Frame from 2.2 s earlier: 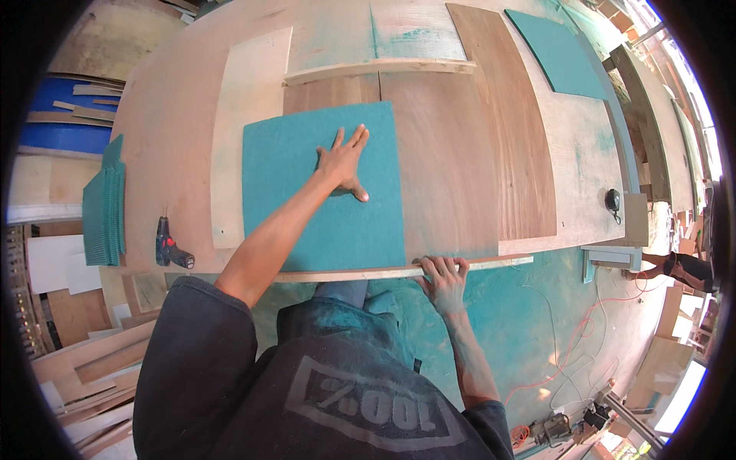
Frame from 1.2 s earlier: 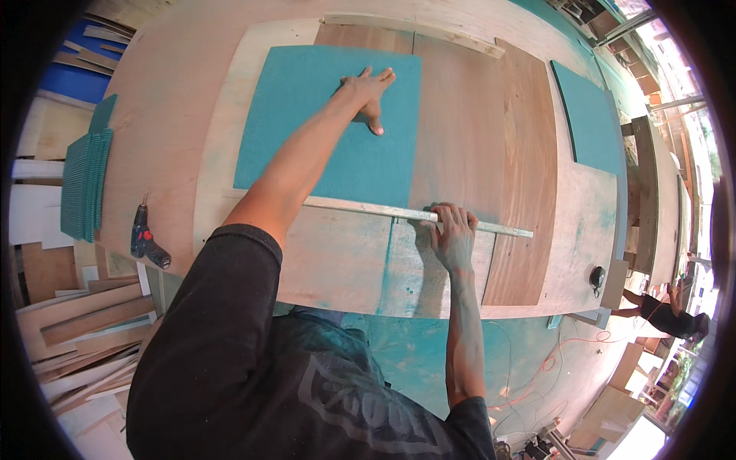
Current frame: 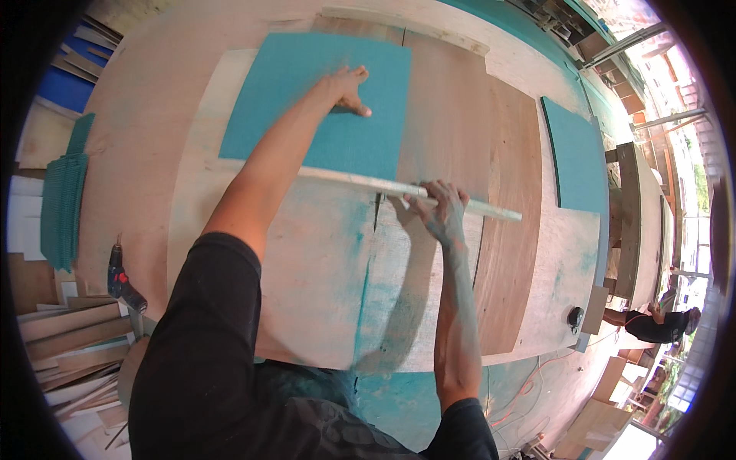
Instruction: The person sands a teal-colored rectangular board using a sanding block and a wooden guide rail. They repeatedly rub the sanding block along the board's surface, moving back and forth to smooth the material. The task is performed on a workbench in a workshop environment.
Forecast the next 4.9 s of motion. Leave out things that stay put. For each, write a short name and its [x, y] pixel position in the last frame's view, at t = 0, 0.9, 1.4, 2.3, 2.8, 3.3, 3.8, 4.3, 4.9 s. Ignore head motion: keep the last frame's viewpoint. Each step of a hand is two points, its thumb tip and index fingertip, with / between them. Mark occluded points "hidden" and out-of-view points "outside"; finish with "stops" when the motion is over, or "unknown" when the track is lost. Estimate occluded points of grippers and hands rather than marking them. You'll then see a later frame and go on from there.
teal rectangular board: [322, 101] [296, 219] [286, 300] [295, 295] [294, 297] [291, 299] [294, 276] [306, 189] [325, 95]
wooden sliding sled with guide rails: [417, 100] [393, 316] [387, 321] [387, 321] [387, 321] [387, 321] [394, 297] [414, 213] [421, 110]
right hand: [404, 198]/[420, 192] [368, 388]/[382, 376] [357, 358]/[363, 349] [367, 359]/[368, 351] [367, 362]/[368, 357] [365, 380]/[371, 372] [374, 380]/[385, 370] [389, 310]/[402, 302] [405, 193]/[418, 189]

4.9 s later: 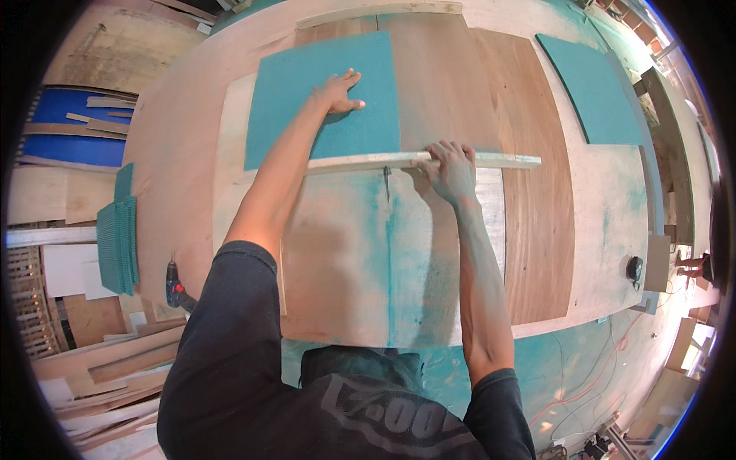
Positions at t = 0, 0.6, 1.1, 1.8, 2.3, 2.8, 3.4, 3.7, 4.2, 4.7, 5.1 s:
teal rectangular board: [325, 95] [326, 114] [327, 226] [329, 275] [330, 282] [334, 281] [333, 282] [331, 279] [327, 256] [329, 177] [329, 118]
wooden sliding sled with guide rails: [408, 80] [418, 99] [426, 216] [425, 271] [424, 261] [424, 261] [424, 261] [422, 272] [419, 243] [423, 165] [417, 99]
left hand: [361, 104]/[356, 73] [367, 127]/[363, 98] [373, 245]/[368, 206] [374, 296]/[370, 259] [291, 277]/[251, 265] [293, 277]/[251, 265] [303, 288]/[258, 272] [371, 291]/[361, 245] [368, 270]/[360, 223] [369, 183]/[362, 140] [367, 119]/[362, 84]
right hand: [413, 161]/[427, 155] [418, 192]/[432, 184] [421, 324]/[434, 312] [417, 367]/[430, 356] [409, 339]/[414, 320] [409, 340]/[415, 320] [407, 344]/[413, 330] [413, 376]/[425, 361] [415, 350]/[427, 341] [419, 275]/[433, 264] [421, 193]/[431, 186]

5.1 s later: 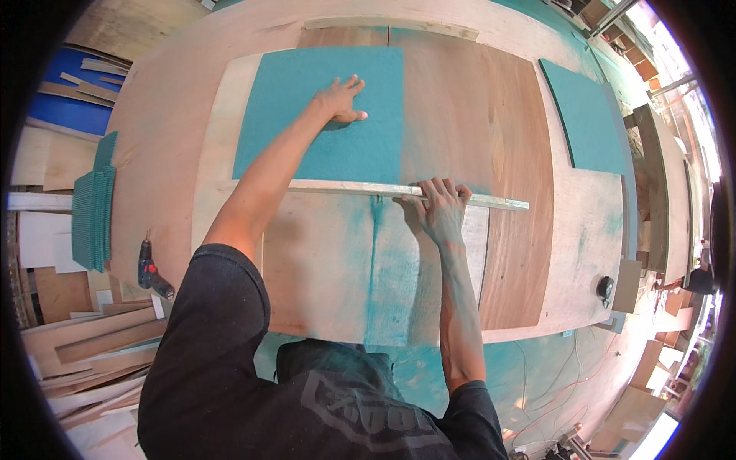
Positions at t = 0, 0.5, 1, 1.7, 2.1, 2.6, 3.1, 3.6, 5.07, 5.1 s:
teal rectangular board: [324, 110] [333, 73] [317, 164] [309, 269] [309, 283] [314, 278] [315, 281] [319, 278] [327, 112] [328, 107]
wooden sliding sled with guide rails: [415, 103] [418, 65] [415, 154] [409, 274] [408, 272] [408, 272] [408, 272] [408, 272] [418, 104] [419, 98]
left hand: [362, 116]/[361, 81] [373, 74]/[369, 46] [360, 173]/[358, 131] [353, 284]/[349, 239] [297, 266]/[263, 243] [270, 266]/[233, 252] [271, 272]/[234, 256] [282, 278]/[244, 256] [369, 117]/[368, 86] [371, 113]/[369, 82]
right hand: [409, 195]/[419, 189] [411, 138]/[427, 132] [401, 266]/[414, 257] [388, 370]/[401, 359] [380, 345]/[389, 339] [389, 335]/[390, 332] [388, 339]/[391, 337] [386, 342]/[392, 340] [416, 196]/[426, 189] [416, 190]/[427, 183]

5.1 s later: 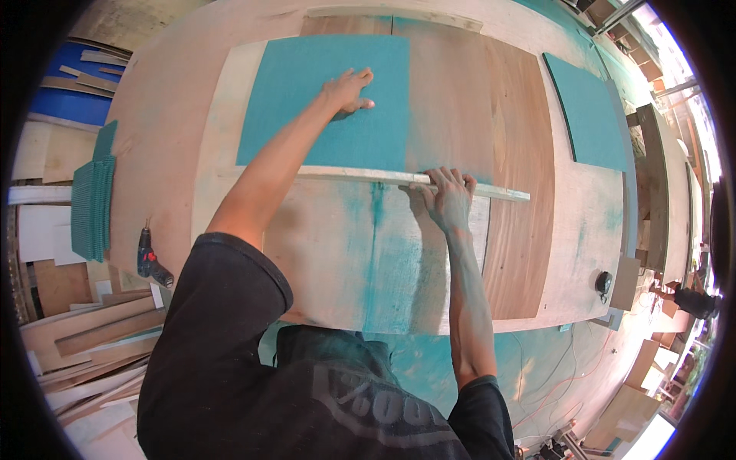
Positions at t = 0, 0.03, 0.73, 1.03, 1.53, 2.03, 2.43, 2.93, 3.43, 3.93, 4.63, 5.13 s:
teal rectangular board: [328, 99] [329, 93] [331, 95] [317, 187] [311, 269] [314, 273] [317, 270] [317, 272] [318, 274] [316, 266] [324, 145] [331, 83]
wooden sliding sled with guide rails: [420, 92] [421, 86] [425, 88] [416, 184] [406, 278] [407, 275] [407, 275] [407, 275] [407, 275] [408, 273] [419, 145] [421, 75]
left hand: [370, 104]/[370, 73] [372, 100]/[371, 70] [374, 103]/[371, 74] [362, 200]/[361, 161] [355, 286]/[352, 250] [268, 266]/[231, 248] [270, 262]/[233, 244] [269, 269]/[232, 252] [295, 279]/[264, 245] [351, 291]/[350, 249] [364, 163]/[362, 121] [371, 91]/[369, 61]
right hand: [416, 183]/[426, 176] [416, 177]/[428, 171] [415, 184]/[431, 177] [403, 292]/[416, 281] [389, 369]/[402, 358] [382, 335]/[391, 323] [385, 335]/[393, 320] [385, 337]/[393, 326] [384, 342]/[390, 331] [396, 361]/[401, 353] [411, 244]/[419, 233] [417, 158]/[427, 151]

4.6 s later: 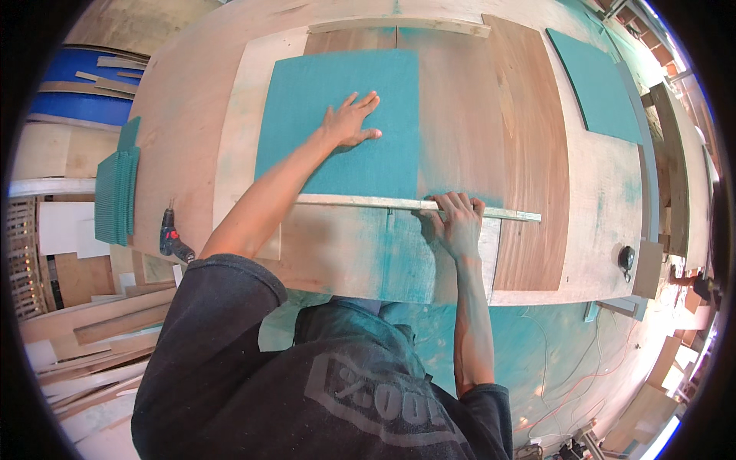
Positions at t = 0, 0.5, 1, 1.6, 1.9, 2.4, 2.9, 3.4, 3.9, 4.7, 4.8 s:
teal rectangular board: [340, 122] [344, 67] [350, 49] [337, 176] [334, 220] [337, 228] [335, 229] [338, 231] [338, 229] [339, 189] [338, 174]
wooden sliding sled with guide rails: [428, 112] [426, 51] [429, 35] [430, 172] [427, 229] [422, 245] [422, 245] [422, 245] [422, 245] [431, 189] [429, 169]
left hand: [380, 137]/[375, 99] [383, 72]/[379, 45] [387, 57]/[383, 32] [379, 194]/[378, 153] [376, 241]/[374, 198] [374, 250]/[368, 210] [293, 228]/[257, 211] [295, 233]/[258, 213] [295, 234]/[261, 214] [369, 204]/[366, 160] [370, 187]/[365, 144]
right hand: [427, 209]/[434, 199] [429, 127]/[439, 122] [430, 109]/[442, 103] [420, 277]/[432, 267] [415, 320]/[427, 310] [412, 316]/[427, 309] [408, 289]/[414, 282] [410, 294]/[417, 290] [408, 296]/[413, 296] [414, 293]/[425, 285] [416, 275]/[425, 266]

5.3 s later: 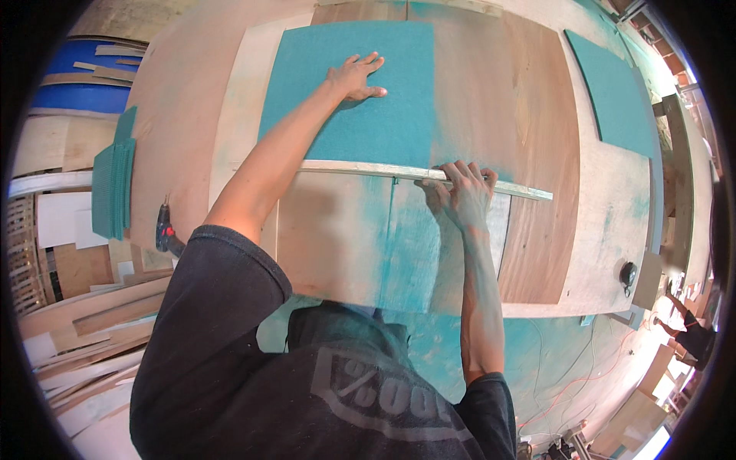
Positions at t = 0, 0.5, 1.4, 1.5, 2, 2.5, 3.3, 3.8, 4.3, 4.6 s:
teal rectangular board: [351, 90] [355, 30] [339, 217] [338, 228] [337, 235] [344, 232] [342, 237] stops
wooden sliding sled with guide rails: [442, 83] [439, 19] [434, 228] [434, 243] stops
left hand: [384, 96]/[380, 59] [389, 27]/[378, 8] [374, 235]/[365, 198] [374, 244]/[364, 207] [294, 223]/[258, 207] [297, 221]/[261, 200] [296, 227]/[258, 204] [298, 230]/[260, 206] [294, 237]/[260, 211] [353, 253]/[345, 204]
right hand: [427, 181]/[443, 173] [431, 88]/[451, 86] [410, 325]/[424, 313] [409, 335]/[422, 325] [405, 305]/[417, 300] [410, 303]/[421, 294] [408, 308]/[419, 301] [409, 307]/[420, 304] [414, 307]/[418, 302] [403, 324]/[418, 302]

